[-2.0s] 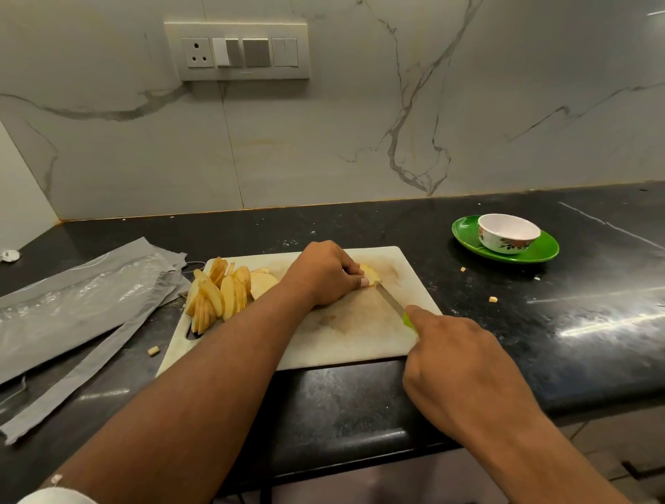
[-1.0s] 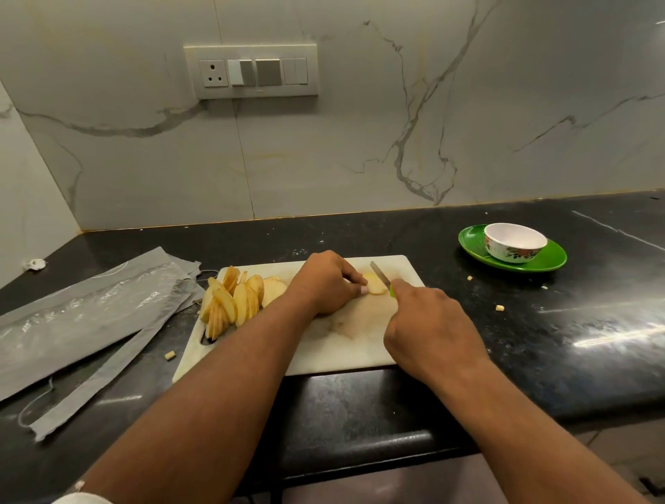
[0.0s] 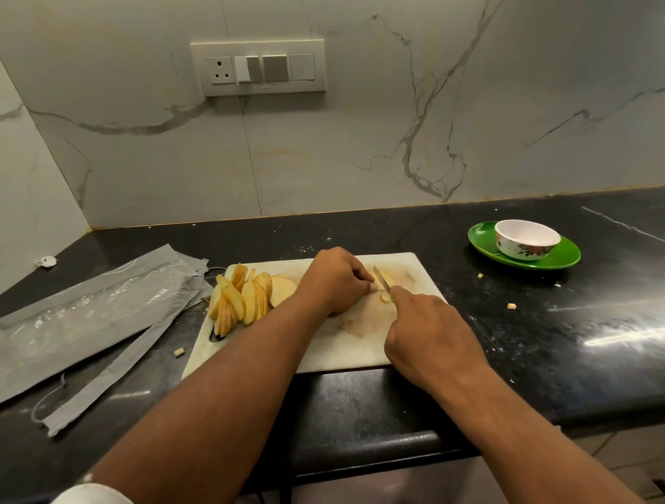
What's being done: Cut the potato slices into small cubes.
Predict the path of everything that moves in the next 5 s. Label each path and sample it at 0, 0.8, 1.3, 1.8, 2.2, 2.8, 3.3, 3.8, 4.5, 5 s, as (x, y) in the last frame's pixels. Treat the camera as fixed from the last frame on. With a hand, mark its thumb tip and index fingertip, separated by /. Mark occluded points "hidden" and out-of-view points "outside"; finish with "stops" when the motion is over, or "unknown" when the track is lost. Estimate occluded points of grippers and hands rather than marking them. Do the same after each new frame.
green-handled knife: (391, 292) (392, 301) (393, 292) (399, 318) (408, 331) (385, 295) (387, 295) stops
round potato slice: (283, 290) (283, 290) (283, 290) (283, 290) (283, 290) (283, 290) (283, 290) (284, 291) (299, 268) (309, 244)
thick potato slice: hidden hidden hidden hidden hidden hidden hidden hidden (292, 285) (306, 279)
left hand: (371, 280)/(370, 280) (371, 279)/(371, 280) (372, 280)/(370, 280) (372, 279)/(370, 280) (355, 271)/(364, 269) (338, 242)/(340, 238) (302, 236)/(307, 233) (292, 294)/(296, 271) (310, 260)/(299, 261) (314, 234)/(306, 237)
right hand: (403, 312)/(389, 284) (409, 320)/(393, 290) (410, 310)/(397, 290) (419, 338)/(399, 296) (425, 360)/(405, 315) (398, 314)/(386, 273) (403, 317)/(389, 277) stops

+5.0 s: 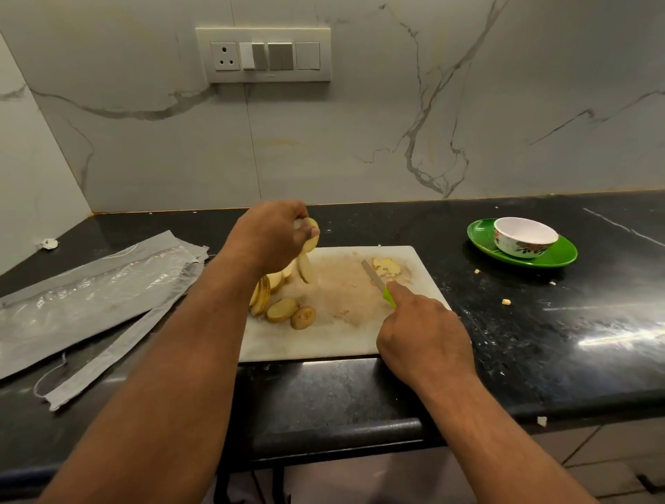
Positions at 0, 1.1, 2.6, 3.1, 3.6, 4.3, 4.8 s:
green-handled knife: (384, 291) (330, 284) (378, 285) (375, 281) (374, 293) (377, 298) (371, 279)
round potato slice: (309, 234) (324, 229) (343, 277) (355, 273) stops
thick potato slice: (304, 268) (324, 295) hidden hidden hidden hidden hidden
left hand: (314, 224)/(306, 226) (322, 217)/(319, 229) (348, 281)/(330, 266) (351, 271)/(348, 263) (353, 273)/(346, 267) stops
right hand: (401, 304)/(389, 269) (335, 300)/(332, 274) (391, 302)/(380, 277) (386, 295)/(376, 272) (383, 313)/(374, 288) (389, 317)/(376, 286) (385, 300)/(373, 276)

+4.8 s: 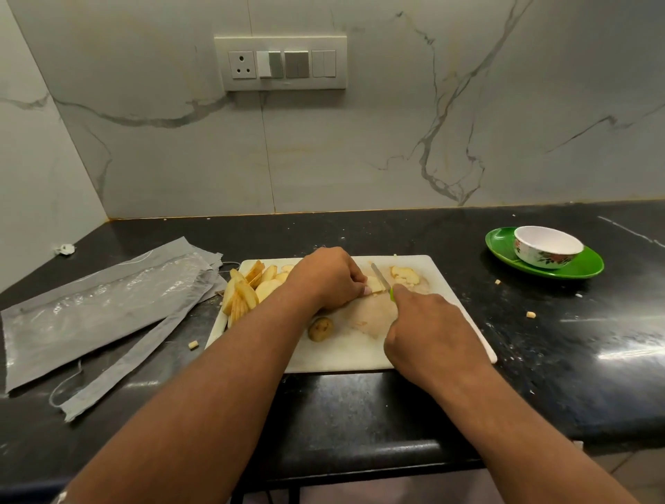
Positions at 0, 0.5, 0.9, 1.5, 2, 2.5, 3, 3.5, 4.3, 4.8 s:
green-handled knife: (391, 290) (408, 325) (389, 305) (384, 296) (387, 295) (404, 324) (393, 319) (376, 297) (387, 327) (372, 305)
left hand: (371, 285)/(363, 278) (370, 282)/(363, 277) (370, 284)/(362, 279) (371, 284)/(361, 281) (361, 282)/(362, 278) (361, 282)/(361, 279) (363, 283)/(361, 280) (359, 282)/(356, 280) (360, 282)/(356, 280) (353, 280)/(355, 279)
right hand: (406, 312)/(393, 286) (427, 348)/(407, 300) (402, 323)/(389, 287) (396, 317)/(387, 279) (402, 317)/(390, 282) (423, 347)/(404, 307) (410, 339)/(393, 305) (387, 316)/(377, 288) (400, 346)/(389, 291) (383, 320)/(374, 291)

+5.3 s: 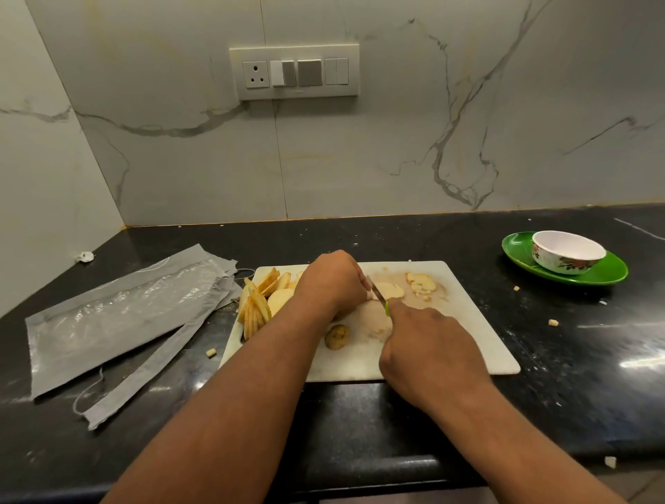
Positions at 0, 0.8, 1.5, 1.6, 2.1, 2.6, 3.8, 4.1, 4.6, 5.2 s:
green-handled knife: (386, 304) (433, 299) (434, 304) (435, 303) (421, 313) (421, 313) (406, 319) (435, 360) (392, 308) (397, 309)
left hand: (367, 286)/(366, 286) (423, 288)/(383, 270) (398, 293)/(407, 294) (391, 299)/(404, 302) (382, 306)/(368, 281) (376, 305)/(368, 276) (387, 302)/(377, 290) (386, 300)/(376, 288) (378, 297)/(372, 294) (371, 295)/(369, 293)
right hand: (398, 322)/(388, 292) (445, 322)/(435, 276) (446, 320)/(437, 279) (447, 319)/(439, 279) (434, 329)/(422, 286) (435, 329)/(423, 285) (416, 335)/(404, 295) (448, 381)/(433, 319) (404, 323)/(393, 293) (412, 325)/(402, 287)

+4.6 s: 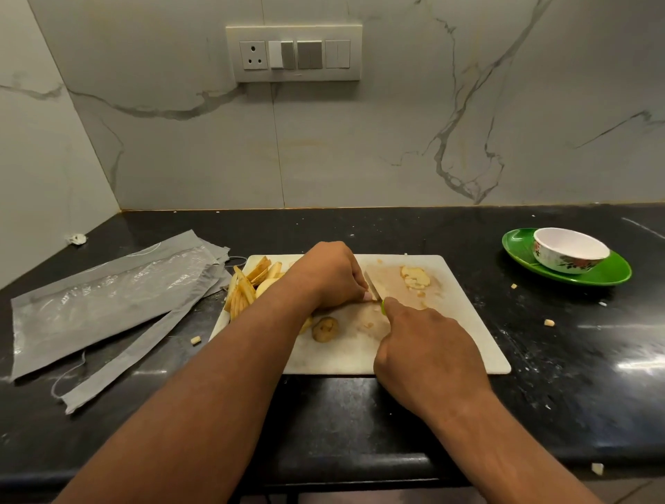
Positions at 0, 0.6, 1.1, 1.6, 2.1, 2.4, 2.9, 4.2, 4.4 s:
green-handled knife: (381, 302) (386, 304) (388, 338) (364, 318) (395, 310) (406, 305) (421, 328) (397, 294) (399, 302)
round potato slice: (373, 292) (373, 292) (373, 292) (373, 292) (406, 289) (409, 287) stops
thick potato slice: hidden hidden hidden (315, 298) (315, 298) (319, 298) (319, 295) (374, 285) (373, 284)
left hand: (370, 290)/(364, 287) (363, 288)/(360, 286) (362, 288)/(361, 285) (344, 247)/(351, 243) (331, 287)/(335, 268) (325, 301)/(329, 275) (326, 303)/(319, 282) (376, 280)/(368, 275) (374, 279)/(366, 276)
right hand: (392, 318)/(383, 287) (400, 321)/(393, 281) (402, 360)/(393, 302) (378, 337)/(375, 285) (411, 332)/(404, 281) (421, 326)/(412, 283) (438, 343)/(424, 295) (410, 311)/(396, 282) (410, 320)/(397, 288)

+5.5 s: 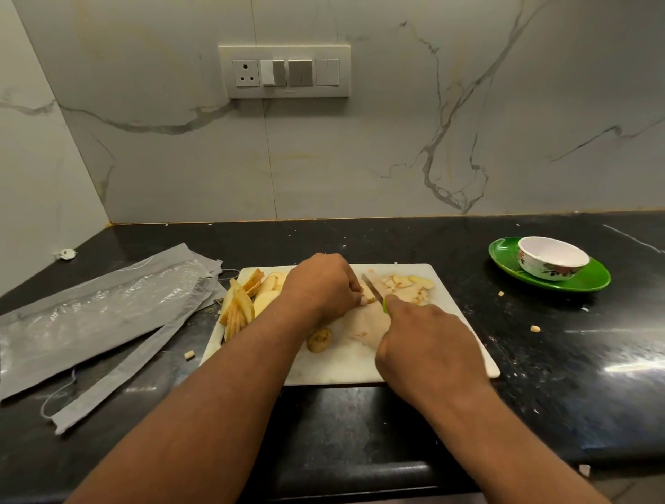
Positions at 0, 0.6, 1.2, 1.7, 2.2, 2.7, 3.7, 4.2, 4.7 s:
green-handled knife: (382, 302) (384, 302) (386, 308) (389, 327) (376, 313) (370, 302) (383, 344) (372, 337) (411, 313)
left hand: (366, 291)/(359, 288) (358, 290)/(360, 284) (360, 287)/(353, 286) (360, 288)/(354, 288) (359, 290)/(354, 288) (357, 289)/(350, 288) (354, 289)/(348, 288) (349, 289)/(348, 288) (386, 292)/(369, 268)
right hand: (397, 318)/(385, 288) (398, 321)/(388, 298) (398, 322)/(389, 291) (397, 339)/(387, 297) (380, 328)/(374, 297) (380, 317)/(373, 291) (394, 358)/(383, 305) (383, 356)/(376, 304) (421, 335)/(414, 292)

